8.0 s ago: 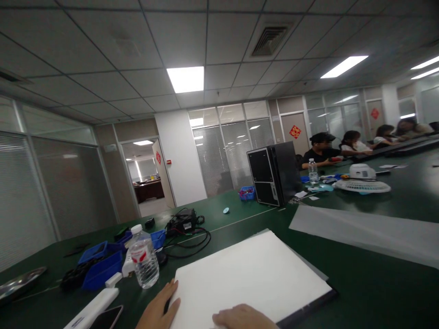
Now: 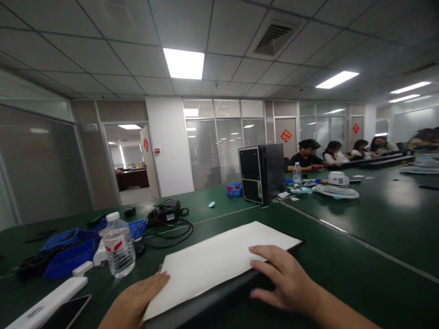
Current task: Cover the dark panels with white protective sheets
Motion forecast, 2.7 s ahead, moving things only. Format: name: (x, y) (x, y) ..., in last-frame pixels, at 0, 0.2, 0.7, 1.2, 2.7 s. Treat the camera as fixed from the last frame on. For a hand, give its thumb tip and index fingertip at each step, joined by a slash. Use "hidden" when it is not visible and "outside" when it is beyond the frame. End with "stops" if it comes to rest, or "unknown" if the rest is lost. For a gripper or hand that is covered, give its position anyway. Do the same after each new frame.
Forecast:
white protective sheet: (219, 260) (218, 259) (286, 242) (346, 226) (336, 224)
dark flat panel: (219, 292) (218, 291) (284, 262) (343, 237) (222, 273)
left hand: (156, 300)/(169, 280) (157, 301)/(169, 281) (148, 290)/(150, 278) (146, 291)/(148, 280) (156, 291)/(156, 273)
right hand: (259, 285)/(254, 265) (257, 276)/(249, 273) unknown

